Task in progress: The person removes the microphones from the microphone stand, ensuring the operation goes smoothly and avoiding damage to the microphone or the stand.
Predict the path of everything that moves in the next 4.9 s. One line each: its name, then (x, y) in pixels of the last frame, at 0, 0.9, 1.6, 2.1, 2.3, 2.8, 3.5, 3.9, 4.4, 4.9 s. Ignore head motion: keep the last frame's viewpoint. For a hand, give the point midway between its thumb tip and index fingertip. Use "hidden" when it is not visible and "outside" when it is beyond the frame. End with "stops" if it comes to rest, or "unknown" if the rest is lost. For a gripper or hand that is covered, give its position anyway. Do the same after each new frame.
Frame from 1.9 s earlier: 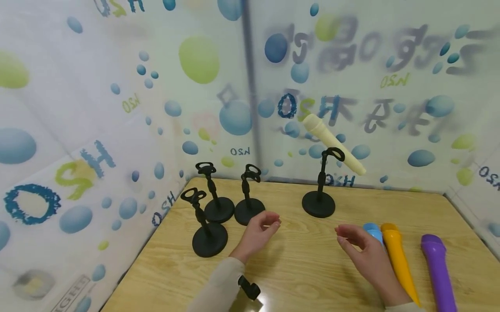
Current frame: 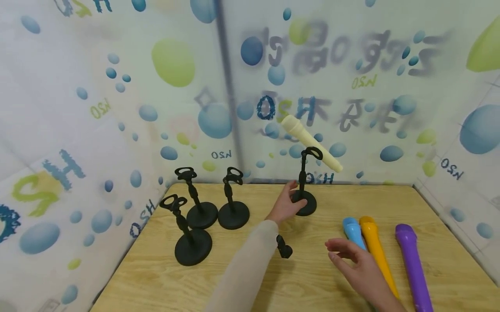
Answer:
cream microphone: (311, 142) (310, 145) (312, 154) (314, 161) (315, 165) (313, 175) (310, 187) stops
black microphone stand: (302, 184) (302, 187) (305, 197) (307, 206) (307, 212) (304, 222) (300, 233) stops
left hand: (296, 189) (299, 194) (301, 201) (304, 209) (305, 214) (302, 224) (298, 236) stops
right hand: (325, 247) (324, 249) (322, 252) (319, 250) (319, 250) (324, 240) (339, 217) (339, 204) (315, 189) (299, 189)

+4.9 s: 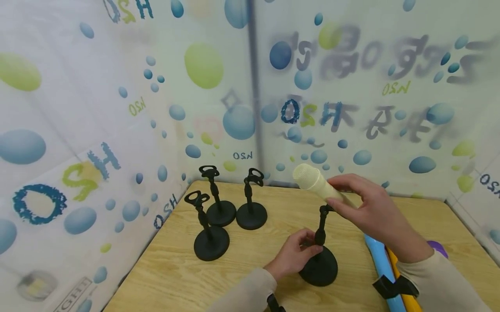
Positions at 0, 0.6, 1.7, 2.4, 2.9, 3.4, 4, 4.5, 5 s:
cream microphone: (333, 193) (329, 196) (324, 196) (322, 195) (318, 191) (313, 187) (307, 182) (302, 179) (300, 177)
right hand: (322, 193) (314, 194) (310, 193) (309, 193) (304, 189) (299, 184) (292, 180) (289, 176) (287, 174)

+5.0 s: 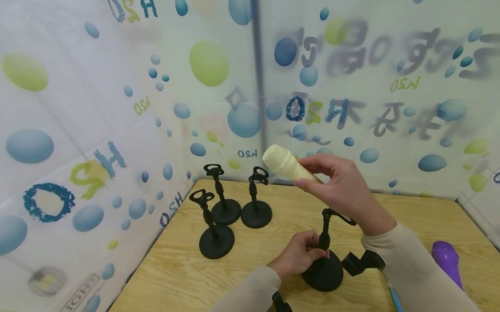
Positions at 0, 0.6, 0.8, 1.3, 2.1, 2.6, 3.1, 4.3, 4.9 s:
cream microphone: (305, 176) (301, 173) (300, 171) (299, 170) (294, 164) (288, 156) (310, 162) (354, 189) (382, 206)
right hand: (292, 173) (286, 170) (285, 169) (284, 167) (278, 162) (275, 154) (294, 158) (339, 183) (367, 193)

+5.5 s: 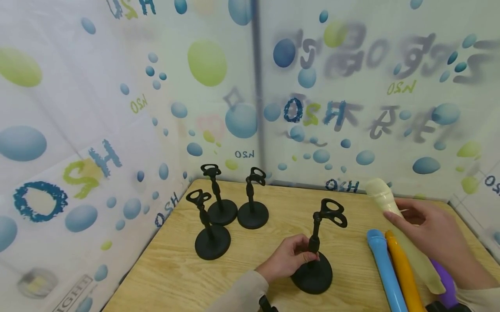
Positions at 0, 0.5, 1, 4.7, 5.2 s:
cream microphone: (401, 227) (423, 246) (437, 259) hidden hidden
right hand: (383, 210) (411, 221) (430, 236) unknown

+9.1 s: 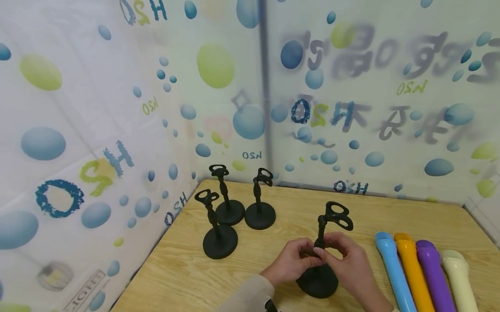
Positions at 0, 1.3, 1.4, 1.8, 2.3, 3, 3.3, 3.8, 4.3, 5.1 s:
right hand: (313, 242) (308, 238) (310, 235) (314, 241) (310, 238) (339, 210) (333, 212) (333, 219) (333, 228) (339, 234)

